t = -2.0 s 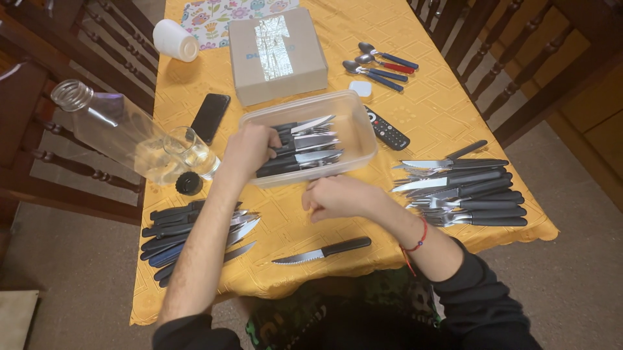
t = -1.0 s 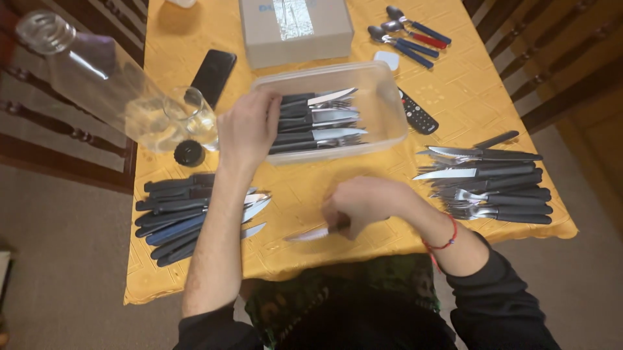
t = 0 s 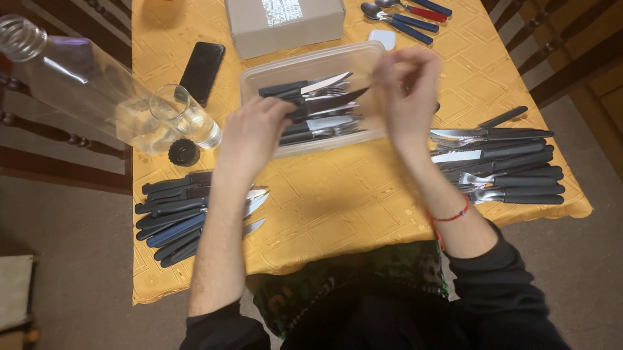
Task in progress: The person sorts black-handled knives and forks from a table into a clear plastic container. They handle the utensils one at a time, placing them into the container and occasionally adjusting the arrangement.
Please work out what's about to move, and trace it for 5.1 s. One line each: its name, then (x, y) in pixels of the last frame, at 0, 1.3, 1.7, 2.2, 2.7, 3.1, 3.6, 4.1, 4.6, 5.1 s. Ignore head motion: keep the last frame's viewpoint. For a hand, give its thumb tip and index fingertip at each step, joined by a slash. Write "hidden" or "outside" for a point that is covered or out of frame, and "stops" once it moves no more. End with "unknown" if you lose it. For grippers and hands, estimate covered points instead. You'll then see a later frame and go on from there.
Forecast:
bunch of dark-handled knives and forks: (193, 214) (193, 214) (193, 214) (193, 214) (205, 213) (206, 215) (218, 227) (230, 259) (307, 209) (335, 181)
left hand: (292, 122)/(293, 107) (259, 85)/(255, 97) (250, 80)/(247, 97) (240, 95)/(241, 101) (220, 262)/(191, 174) (203, 257)/(198, 181) (212, 276)/(211, 217) (220, 307)/(219, 258) (293, 247)/(295, 198) (319, 211)/(329, 161)
right hand: (384, 60)/(400, 57) (293, 90)/(299, 91) (282, 97)/(269, 81) (273, 121)/(268, 91) (320, 215)/(300, 171) (295, 242)/(285, 227) (213, 289)/(208, 277) (214, 319)/(198, 286) (295, 250)/(294, 239) (346, 222)/(328, 216)

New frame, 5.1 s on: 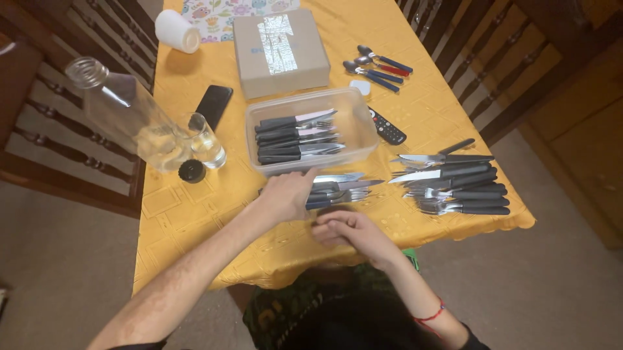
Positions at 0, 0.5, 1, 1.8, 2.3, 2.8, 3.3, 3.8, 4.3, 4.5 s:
bunch of dark-handled knives and forks: (319, 192) (319, 192) (298, 202) stops
black-handled knife: hidden hidden hidden (274, 141) (271, 101) (296, 116) (314, 114) (306, 115) stops
left hand: (305, 218)/(315, 175) (312, 230)/(311, 170) (264, 129)/(261, 137) (221, 138)/(243, 146) (268, 146)/(261, 133) (254, 139)/(252, 126) (242, 135)/(243, 137) (245, 135)/(247, 142) (251, 138)/(252, 145) (251, 138)/(253, 145)
right hand: (328, 225)/(313, 221) (332, 227)/(324, 222) (328, 223)/(324, 219) (302, 144)/(299, 144) (304, 104)/(302, 97) (299, 115)/(297, 109) (324, 113)/(324, 115) (328, 102)/(320, 106) (303, 186)/(301, 188) (315, 201)/(313, 196)

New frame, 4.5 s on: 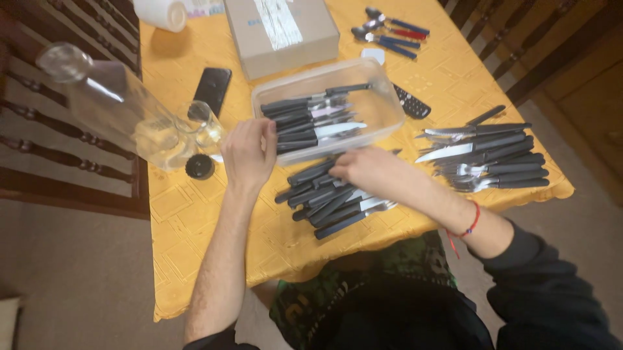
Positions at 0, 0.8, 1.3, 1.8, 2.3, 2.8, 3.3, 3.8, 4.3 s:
black-handled knife: (349, 165) (331, 123) (328, 97) (329, 103) (330, 104) (333, 109) stops
black-handled knife: hidden hidden hidden hidden hidden hidden (339, 166) (329, 171) (334, 110)
left hand: (271, 124)/(273, 131) (292, 134)/(291, 144) (257, 126)/(260, 126) (263, 126)/(266, 129) (265, 127)/(266, 131) (265, 127)/(267, 132) (266, 127)/(270, 131) (267, 129)/(272, 135) (293, 136)/(294, 142)
right hand: (345, 187)/(341, 182) (355, 121)/(354, 111) (352, 96)/(352, 98) (355, 99)/(347, 98) (354, 98)/(344, 95) (361, 109)/(354, 104) (336, 143)/(333, 137) (327, 173)/(321, 170) (340, 122)/(346, 98)

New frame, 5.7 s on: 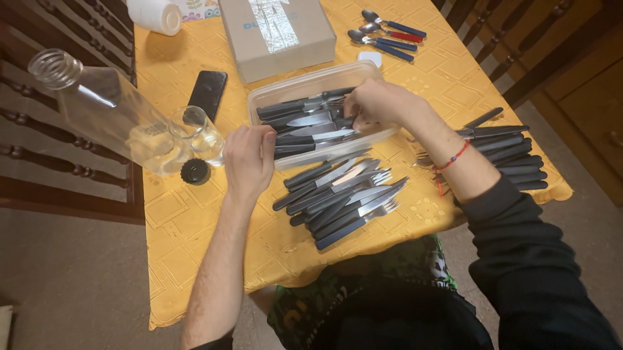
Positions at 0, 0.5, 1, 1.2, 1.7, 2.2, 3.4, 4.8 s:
black-handled knife: hidden (329, 172) (327, 172) (331, 171) (323, 121) (328, 103) (330, 108) hidden
black-handled knife: hidden hidden hidden hidden (315, 183) (315, 183) (319, 188) (336, 129)
left hand: (272, 133)/(274, 134) (271, 132)/(274, 135) (267, 132)/(273, 137) (268, 131)/(274, 133) (284, 137)/(287, 150) (262, 132)/(263, 129) (262, 131)/(266, 133) (268, 132)/(268, 127)
right hand: (357, 129)/(347, 118) (329, 179)/(326, 180) (313, 177)/(305, 174) (321, 183)/(305, 168) (345, 120)/(338, 113) (352, 102)/(344, 97) (329, 180)/(324, 183) (362, 134)/(352, 124)

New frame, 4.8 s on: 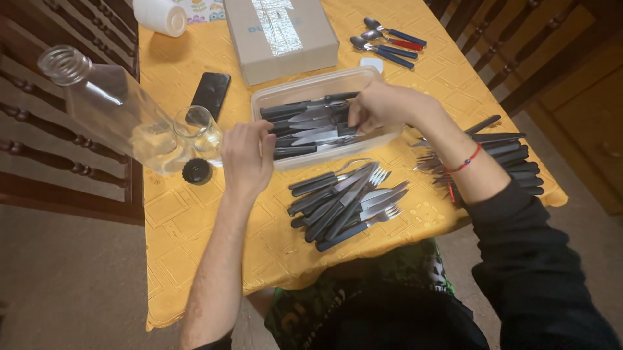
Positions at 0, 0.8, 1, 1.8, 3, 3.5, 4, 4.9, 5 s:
black-handled knife: hidden (338, 189) (338, 192) (337, 131) (342, 142) (342, 140) (342, 138) hidden hidden
black-handled knife: hidden hidden hidden (337, 187) (337, 187) (337, 187) (333, 195) (332, 110) (338, 117)
left hand: (272, 133)/(272, 129) (275, 134)/(275, 132) (274, 135)/(276, 133) (300, 151)/(297, 158) (264, 134)/(267, 132) (263, 134)/(267, 138) (264, 135)/(268, 138) (273, 138)/(276, 142) (265, 134)/(269, 135)
right hand: (362, 138)/(353, 129) (351, 149)/(346, 156) (345, 213)/(338, 208) (335, 144)/(337, 124) (370, 148)/(358, 141) (332, 175)/(331, 176) (328, 203)/(317, 196) (350, 118)/(343, 106) (361, 119)/(349, 112)

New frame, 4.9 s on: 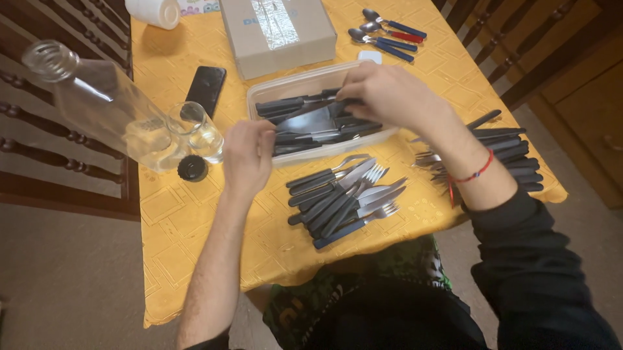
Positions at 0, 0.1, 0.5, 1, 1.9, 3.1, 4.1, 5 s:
black-handled knife: (329, 103) (335, 110) (335, 120) (336, 122) (336, 122) hidden hidden hidden
black-handled fork: (332, 171) (332, 171) (332, 171) (332, 171) (328, 167) (322, 125) (342, 131) (340, 132)
left hand: (269, 133)/(273, 136) (261, 129)/(266, 130) (266, 129)/(269, 128) (266, 131)/(270, 134) (265, 130)/(269, 133) (290, 137)/(279, 150) (273, 129)/(270, 125) (269, 129)/(270, 130)
right hand: (348, 112)/(341, 99) (359, 113)/(347, 106) (365, 142)/(353, 134) (345, 128)/(345, 118) (307, 182)/(308, 181) (338, 127)/(333, 121) (348, 130)/(346, 128) (323, 187)/(322, 185)

